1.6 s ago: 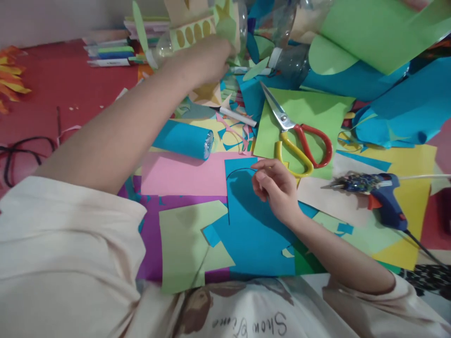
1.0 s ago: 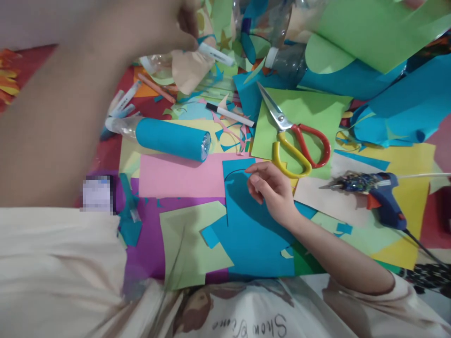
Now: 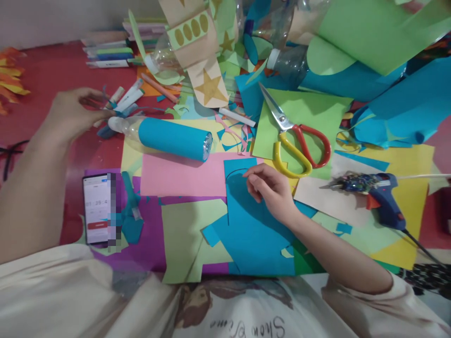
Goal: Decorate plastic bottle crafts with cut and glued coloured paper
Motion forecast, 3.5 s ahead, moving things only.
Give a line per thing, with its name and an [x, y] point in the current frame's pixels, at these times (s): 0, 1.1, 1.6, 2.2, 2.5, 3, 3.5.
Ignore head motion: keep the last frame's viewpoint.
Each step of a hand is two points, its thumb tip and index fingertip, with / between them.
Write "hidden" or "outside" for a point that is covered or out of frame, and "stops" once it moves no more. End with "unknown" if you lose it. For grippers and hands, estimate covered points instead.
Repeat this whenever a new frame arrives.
plastic bottle wrapped in blue paper: [167, 138] [210, 64] [210, 77] stops
left hand: [116, 111]/[109, 96] [235, 116]/[236, 86] [231, 196]/[237, 184] [238, 191]/[251, 183] [241, 190]/[236, 169] [245, 189]/[244, 191] [245, 190]/[245, 191]
right hand: [250, 174]/[245, 180] [244, 179]/[240, 185] [251, 179]/[249, 166] [245, 180]/[242, 173] [260, 169]/[262, 171] [290, 146]/[289, 135] [287, 154]/[290, 127]

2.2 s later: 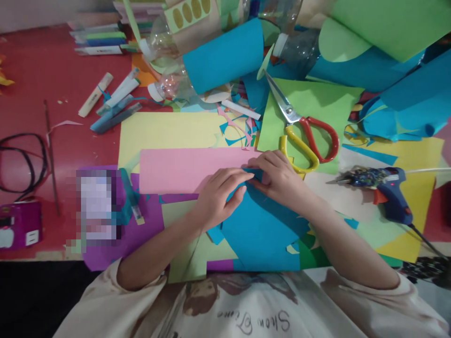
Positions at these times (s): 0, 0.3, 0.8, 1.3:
folded blue paper with curved outline: [248, 190] [250, 181] stops
left hand: [244, 187]/[257, 179] [247, 186]/[240, 164] [251, 185]/[249, 187] [251, 186]/[250, 187]
right hand: [249, 175]/[245, 168] [266, 163]/[269, 166] [298, 139]/[296, 128] [293, 148]/[296, 120]

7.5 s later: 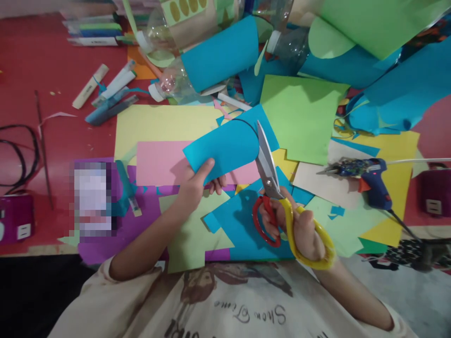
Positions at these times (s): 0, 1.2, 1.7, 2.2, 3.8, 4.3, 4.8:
folded blue paper with curved outline: [227, 148] [222, 160] [222, 160] [219, 161] [213, 168] [213, 167] [211, 164]
left hand: [218, 159]/[218, 181] [213, 173]/[216, 192] [212, 171]/[212, 186] [210, 168]/[210, 187] [237, 170]/[226, 201] [236, 172]/[224, 200] [232, 172]/[220, 198]
right hand: [299, 208]/[249, 195] [322, 217]/[267, 209] unknown

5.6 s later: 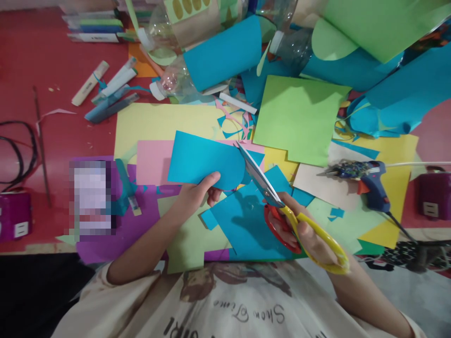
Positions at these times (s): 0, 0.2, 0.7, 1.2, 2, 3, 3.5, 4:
folded blue paper with curved outline: [209, 162] [207, 162] [205, 159] [207, 156] [206, 155] [237, 155] [237, 165] [238, 168]
scissors with red and yellow handles: [281, 206] [281, 207] [284, 209] [286, 210] [281, 170] [254, 130] stops
left hand: [222, 175]/[214, 202] [220, 174]/[212, 200] [215, 173]/[207, 196] [213, 173]/[207, 196] [210, 170]/[205, 193] [232, 165]/[228, 173] [220, 156]/[208, 149] [218, 158]/[222, 147]
right hand: [302, 227]/[265, 209] [300, 228]/[266, 212] [302, 233]/[268, 212] [304, 232]/[270, 215] [269, 181]/[270, 167] [247, 153]/[253, 131] [248, 157]/[260, 140] [244, 158]/[262, 154]

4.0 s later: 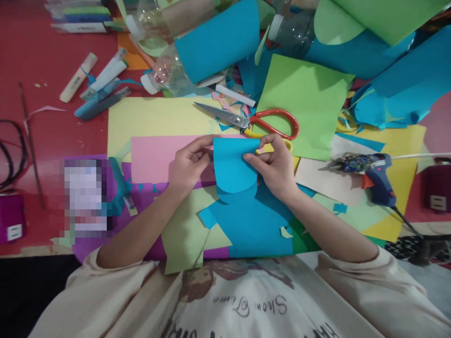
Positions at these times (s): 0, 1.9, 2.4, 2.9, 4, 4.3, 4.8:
folded blue paper with curved outline: [236, 164] [226, 149] [226, 160] [228, 161] [229, 165] stops
scissors with red and yellow handles: [252, 125] [291, 111] [340, 172] [315, 183] [309, 184] stops
left hand: [215, 154]/[219, 143] [222, 162]/[226, 144] [223, 167]/[227, 145] [223, 178]/[229, 156] stops
right hand: [242, 154]/[260, 149] [294, 122]/[285, 105] [324, 182]/[323, 166] [305, 200]/[300, 173] [299, 201]/[294, 173] [300, 200]/[294, 174] [304, 200]/[294, 175]

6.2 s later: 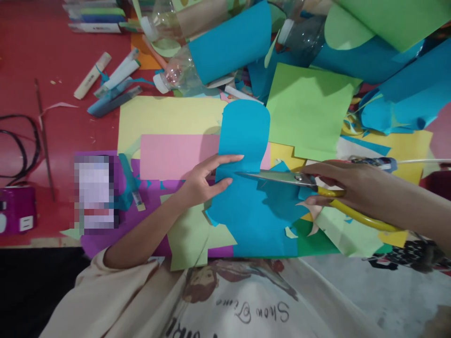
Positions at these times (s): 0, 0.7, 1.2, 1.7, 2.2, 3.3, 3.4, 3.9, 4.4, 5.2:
folded blue paper with curved outline: [240, 166] [243, 165] [241, 167] [244, 166] [243, 168] [243, 168] [233, 161] [202, 139] [208, 145] [207, 144]
scissors with red and yellow handles: [316, 183] [309, 185] [309, 184] [300, 185] [302, 186] [296, 186] [296, 181] [286, 135] [244, 135] [227, 132]
left hand: [235, 181]/[243, 159] [236, 182]/[244, 159] [236, 182]/[244, 155] [237, 185]/[245, 156] [238, 185]/[246, 156] [235, 181]/[245, 154] [229, 175]/[234, 145] [201, 148]/[197, 124] [197, 151]/[201, 137] [201, 143]/[202, 147]
right hand: [308, 200]/[298, 178] [303, 201]/[293, 178] [303, 200]/[292, 177] [293, 203]/[282, 177] [296, 202]/[287, 180] [283, 198]/[283, 182] [281, 191]/[285, 179] [284, 146]/[277, 126] [249, 147]/[247, 134] [274, 145]/[282, 117]

